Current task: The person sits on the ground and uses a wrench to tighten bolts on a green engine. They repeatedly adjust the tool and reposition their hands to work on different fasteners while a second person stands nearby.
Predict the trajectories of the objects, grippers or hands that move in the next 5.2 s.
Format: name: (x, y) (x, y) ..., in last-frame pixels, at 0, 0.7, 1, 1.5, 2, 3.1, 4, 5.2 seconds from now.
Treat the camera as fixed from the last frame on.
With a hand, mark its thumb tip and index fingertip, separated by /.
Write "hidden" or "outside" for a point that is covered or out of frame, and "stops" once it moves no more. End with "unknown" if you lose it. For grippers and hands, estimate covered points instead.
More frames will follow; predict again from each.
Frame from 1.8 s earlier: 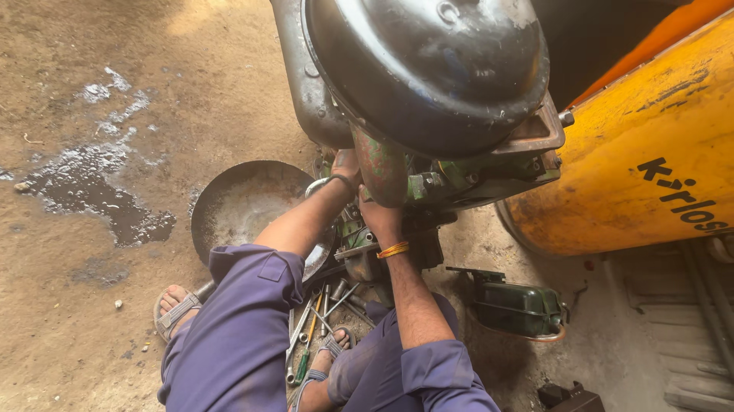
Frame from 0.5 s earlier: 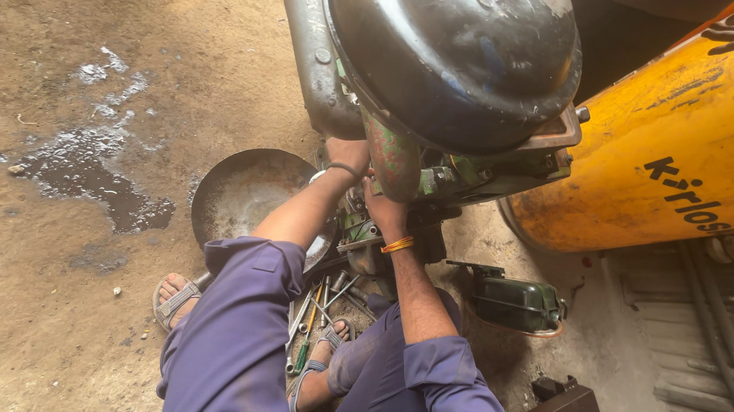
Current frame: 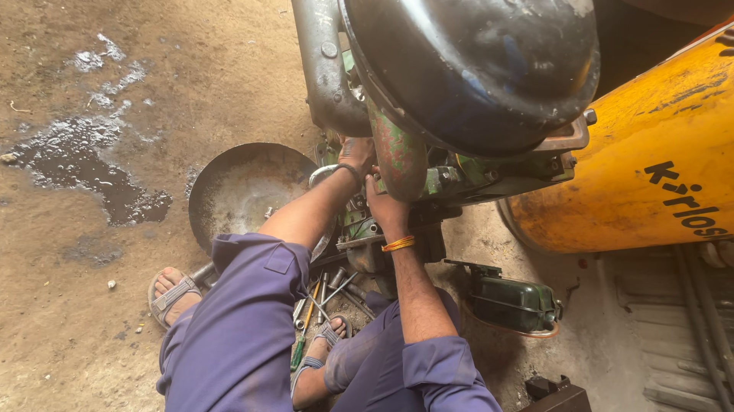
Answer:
left hand: (371, 159)/(368, 137) (360, 141)/(357, 134) (364, 165)/(362, 139) (361, 130)/(361, 126) (373, 172)/(368, 152) (379, 146)/(372, 133) (373, 172)/(365, 135) (365, 174)/(366, 142)

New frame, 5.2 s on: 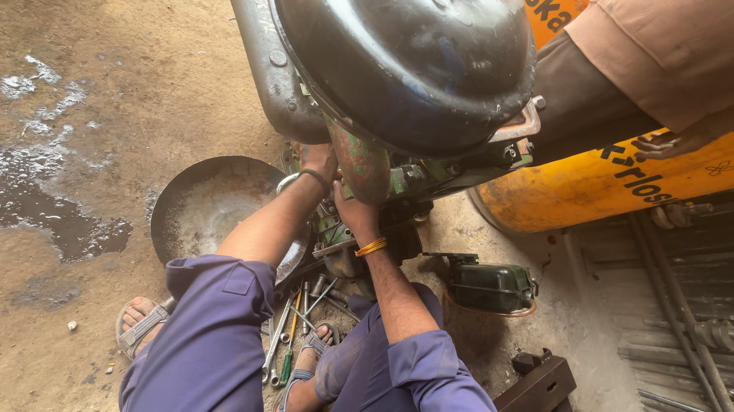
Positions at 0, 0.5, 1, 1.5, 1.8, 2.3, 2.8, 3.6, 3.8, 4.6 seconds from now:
left hand: (332, 176)/(330, 144) (338, 141)/(336, 137) (337, 166)/(333, 147) (340, 153)/(334, 142) (334, 156)/(329, 142) unknown
right hand: (334, 184)/(340, 173) (334, 183)/(339, 173) (334, 183)/(347, 167) (334, 184)/(344, 170) (317, 196)/(333, 180) (299, 196)/(309, 194) (302, 198)/(311, 193) (312, 195)/(326, 184) (311, 193)/(332, 177) (324, 191)/(350, 169)

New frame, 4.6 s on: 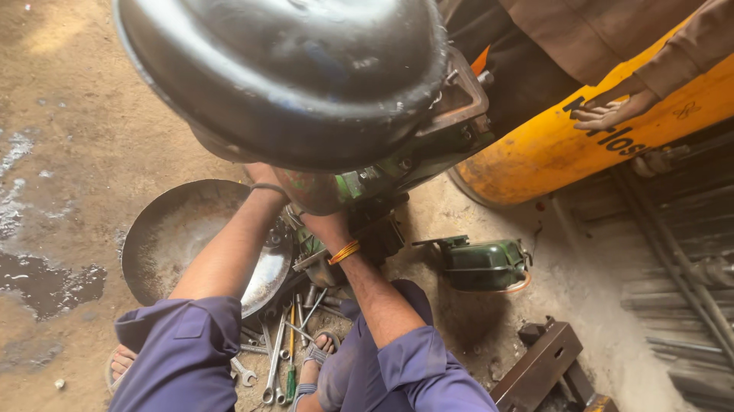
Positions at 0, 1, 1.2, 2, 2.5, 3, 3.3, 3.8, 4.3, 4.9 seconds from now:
left hand: (295, 154)/(287, 147) (302, 155)/(297, 139) (309, 163)/(301, 146) (296, 144)/(298, 129) (304, 148)/(304, 141) (305, 147)/(305, 144) (302, 141)/(304, 142) (292, 147)/(298, 152) (292, 143)/(287, 149) (313, 147)/(313, 150)
right hand: (296, 203)/(319, 176) (296, 193)/(313, 169) (300, 190)/(310, 173) (306, 187)/(311, 178) (312, 187)/(316, 179) (314, 185)/(318, 176) (311, 183)/(314, 174) (310, 187)/(312, 174) (312, 183)/(314, 175) (315, 183)/(317, 178)

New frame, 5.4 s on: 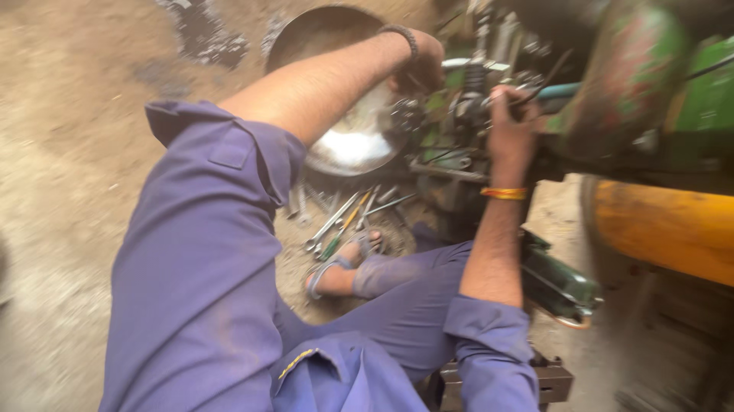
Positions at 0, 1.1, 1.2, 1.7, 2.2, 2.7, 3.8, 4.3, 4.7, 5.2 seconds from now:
small steel open-ended wrench: hidden hidden hidden hidden hidden hidden hidden (356, 191) (374, 196) (388, 166)
left hand: (426, 81)/(419, 81) (322, 210)/(318, 204) (324, 200)/(321, 195) (326, 194)/(322, 194) (326, 190)/(328, 192) (327, 191)/(329, 194) (337, 196)/(327, 195) (365, 204)/(370, 204) (390, 188)/(378, 199) (391, 170)/(372, 176)
right hand: (499, 93)/(502, 91) (487, 96)/(493, 93) (488, 98)/(495, 93) (502, 97)/(507, 92) (502, 100)/(505, 91) (495, 99)/(501, 92) (483, 90)/(489, 87) (477, 74)/(491, 63) (468, 79)/(487, 69) (478, 85)/(495, 78)

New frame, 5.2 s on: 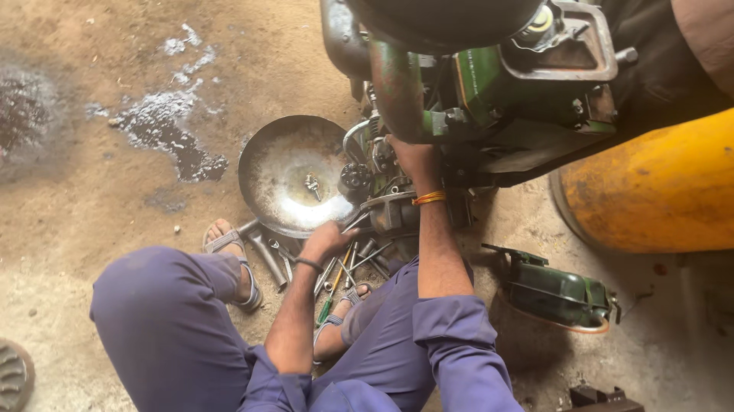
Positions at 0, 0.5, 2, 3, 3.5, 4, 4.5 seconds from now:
small steel open-ended wrench: (353, 221) (340, 207) (358, 131) (348, 171) (351, 171) (349, 165) (351, 165)
left hand: (355, 222)/(343, 233) (348, 216)/(343, 220) (347, 130)/(349, 128) (341, 175)/(338, 175) (343, 167)/(345, 163) (345, 159)/(347, 154) (352, 162)/(345, 159)
right hand: (386, 134)/(400, 128) (389, 134)/(399, 139) (421, 148)/(421, 150) (413, 147)/(415, 143) (413, 148)/(416, 144) (419, 136)/(419, 135) (421, 138)/(420, 133)

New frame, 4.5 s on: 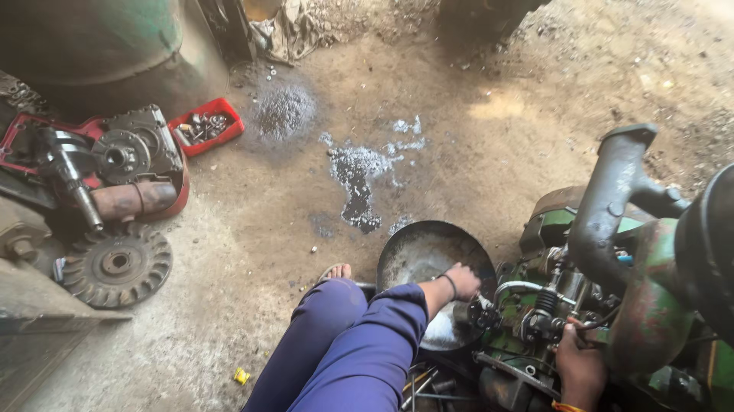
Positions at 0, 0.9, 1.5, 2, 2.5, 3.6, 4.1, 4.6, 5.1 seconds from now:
small steel open-ended wrench: (479, 299) (478, 303) (474, 306) (476, 309) (467, 302) (484, 290) (472, 313) (482, 291) (480, 293)
left hand: (482, 297)/(476, 289) (482, 302)/(475, 294) (476, 303)/(472, 296) (483, 309)/(477, 314) (461, 293)/(473, 305) (487, 278)/(490, 293) (464, 308)/(475, 316) (484, 268)/(488, 291) (482, 275)/(488, 294)
right hand: (569, 327)/(568, 321) (577, 338)/(574, 329) (579, 338)/(575, 329) (580, 345)/(574, 332) (589, 347)/(580, 332) (585, 340)/(574, 332) stops

